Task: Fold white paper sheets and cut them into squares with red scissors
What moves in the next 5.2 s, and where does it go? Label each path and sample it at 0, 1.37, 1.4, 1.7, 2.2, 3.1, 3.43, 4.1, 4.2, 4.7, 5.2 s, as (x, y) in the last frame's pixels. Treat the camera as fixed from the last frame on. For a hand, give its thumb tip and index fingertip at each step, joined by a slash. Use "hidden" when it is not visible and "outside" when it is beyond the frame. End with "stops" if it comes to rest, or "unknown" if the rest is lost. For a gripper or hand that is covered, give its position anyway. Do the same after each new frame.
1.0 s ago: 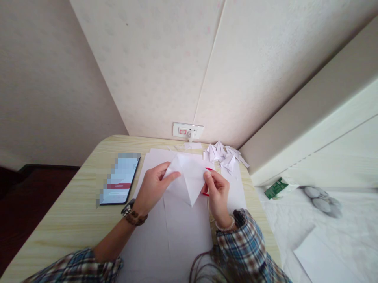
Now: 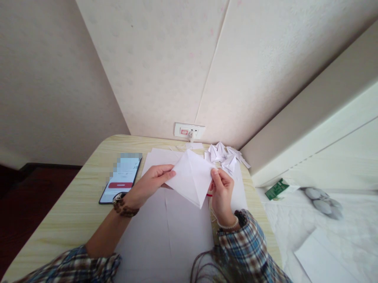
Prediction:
creased white paper square: (193, 177) (180, 187) (180, 187) (179, 205) (187, 217) (181, 189) (181, 195) (184, 188) (185, 185) (186, 186) (177, 185)
left hand: (181, 173)/(185, 173) (172, 165)/(169, 169) (172, 165)/(169, 170) (182, 178)/(179, 184) (186, 189)/(181, 195) (179, 175)/(178, 177) (184, 180)/(186, 177) (182, 171)/(180, 168) (181, 169)/(180, 171) (184, 171)/(184, 171) (175, 169)/(167, 179)
right hand: (212, 169)/(212, 185) (201, 175)/(202, 190) (200, 175)/(202, 190) (192, 181)/(190, 180) (195, 183)/(201, 194) (198, 176)/(199, 184) (191, 182)/(195, 188) (198, 175)/(202, 185) (199, 174)/(203, 184) (202, 172)/(201, 178) (192, 179)/(195, 188)

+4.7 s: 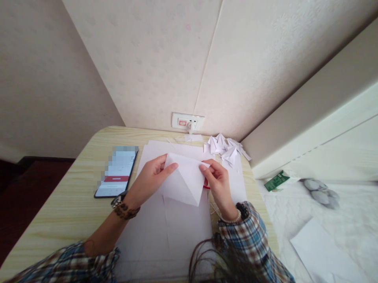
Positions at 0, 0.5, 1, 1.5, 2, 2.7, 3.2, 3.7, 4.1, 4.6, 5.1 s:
creased white paper square: (184, 179) (174, 178) (179, 163) (179, 168) (163, 155) (155, 152) (154, 151) (159, 154) (159, 154) (159, 154) (167, 160)
red-handled scissors: (206, 179) (206, 179) (206, 179) (206, 179) (198, 172) (199, 170) (196, 174) (196, 175) (195, 175) (194, 174) (198, 175)
left hand: (181, 164)/(182, 164) (171, 162)/(163, 172) (174, 162)/(173, 154) (181, 166)/(180, 161) (165, 155)/(161, 151) (158, 151)/(146, 146) (157, 153)/(147, 149) (161, 154)/(150, 151) (162, 154)/(150, 151) (162, 154)/(152, 150) (170, 159)/(161, 152)
right hand: (200, 165)/(200, 171) (190, 173)/(194, 181) (198, 165)/(197, 178) (196, 169)/(195, 181) (200, 174)/(197, 167) (198, 175)/(196, 162) (198, 176)/(184, 174) (192, 177)/(183, 178) (186, 176)/(183, 179) (186, 175)/(184, 179) (192, 175)/(187, 181)

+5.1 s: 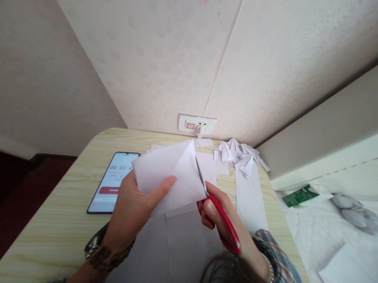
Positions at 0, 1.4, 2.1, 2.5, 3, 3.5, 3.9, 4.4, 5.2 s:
creased white paper square: (172, 175) (179, 182) (186, 190) (186, 190) (181, 183) (186, 203) (194, 184) (183, 178) (155, 161)
red-handled scissors: (211, 200) (215, 199) (219, 197) (219, 196) (216, 186) (221, 192) (221, 192) (221, 192) (216, 188)
left hand: (175, 175)/(165, 163) (185, 179)/(173, 175) (190, 185)/(180, 172) (192, 185)/(182, 172) (182, 176)/(180, 174) (186, 188)/(186, 190) (188, 179)/(186, 167) (184, 179)/(181, 175) (159, 163)/(151, 157)
right hand: (204, 200)/(196, 203) (202, 195)/(202, 202) (206, 191)/(202, 196) (205, 189)/(204, 200) (212, 188)/(211, 175) (223, 179)/(211, 176) (211, 183)/(208, 190) (198, 192)/(196, 193) (214, 191)/(212, 182)

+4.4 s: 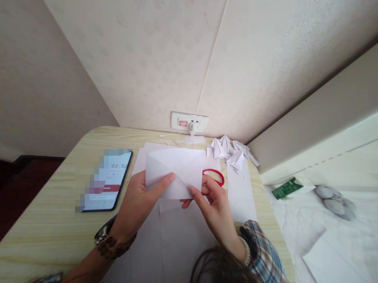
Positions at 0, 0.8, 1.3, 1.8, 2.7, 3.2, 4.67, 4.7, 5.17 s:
creased white paper square: (175, 173) (146, 156) (136, 152) (136, 152) (149, 158) (148, 158) (160, 166) (160, 166) (155, 161)
red-handled scissors: (211, 179) (206, 180) (197, 196) (195, 198) (193, 195) (194, 194) (201, 193) (201, 193) (204, 190)
left hand: (175, 173)/(173, 171) (150, 158)/(142, 153) (140, 154)/(132, 150) (140, 155)/(133, 153) (152, 162)/(146, 165) (153, 162)/(148, 165) (163, 170)/(160, 168) (163, 169)/(160, 168) (158, 166)/(155, 163)
right hand: (188, 186)/(187, 187) (204, 184)/(203, 176) (187, 204)/(192, 199) (183, 208)/(194, 213) (188, 196)/(191, 208) (187, 196)/(192, 208) (193, 194)/(195, 207) (193, 195)/(196, 207) (200, 190)/(200, 202)

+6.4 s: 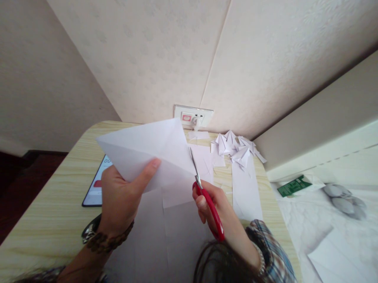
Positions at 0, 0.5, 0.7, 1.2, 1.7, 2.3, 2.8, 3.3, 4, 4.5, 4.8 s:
creased white paper square: (155, 156) (159, 155) (165, 158) (175, 164) (176, 164) (186, 166) (195, 199) (192, 178) (184, 184) (172, 173) (168, 170)
red-handled scissors: (202, 191) (204, 180) (203, 180) (212, 178) (212, 178) (212, 178) (212, 178) (212, 178) (212, 178) (207, 180) (212, 173)
left hand: (159, 161)/(154, 159) (162, 159)/(158, 156) (166, 160)/(163, 155) (176, 166)/(174, 161) (179, 168)/(173, 164) (180, 172)/(180, 166) (177, 178)/(190, 186) (183, 175)/(188, 172) (182, 172)/(179, 152) (169, 161)/(156, 138) (159, 158)/(159, 148)
right hand: (196, 195)/(199, 207) (201, 183)/(202, 177) (206, 180)/(200, 173) (192, 184)/(198, 196) (194, 185)/(198, 196) (207, 177)/(204, 191) (227, 177)/(217, 172) (224, 169)/(212, 158) (207, 175)/(209, 192) (206, 181)/(206, 174) (209, 176)/(209, 174)

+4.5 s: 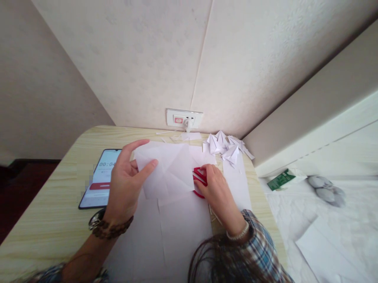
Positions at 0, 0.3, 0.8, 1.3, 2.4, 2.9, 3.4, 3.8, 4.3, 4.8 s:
creased white paper square: (165, 171) (160, 168) (160, 166) (164, 171) (166, 173) (168, 173) (170, 176) (178, 180) (181, 187) (184, 169)
red-handled scissors: (200, 178) (203, 170) (208, 178) (197, 184) (199, 184) (199, 175) (201, 174) (205, 177) stops
left hand: (161, 160)/(149, 140) (152, 158)/(152, 148) (159, 162)/(160, 153) (166, 167)/(166, 156) (168, 169)/(169, 158) (166, 167)/(166, 154) (166, 168)/(165, 151) (173, 168)/(162, 143) (169, 163)/(175, 163) (166, 162)/(163, 148)
right hand: (199, 179)/(198, 172) (200, 173)/(200, 171) (203, 176)/(200, 180) (187, 182)/(191, 189) (188, 180)/(191, 191) (192, 177)/(195, 174) (205, 168)/(197, 165) (194, 174)/(199, 185) (196, 173)/(198, 181) (203, 168)/(206, 178)

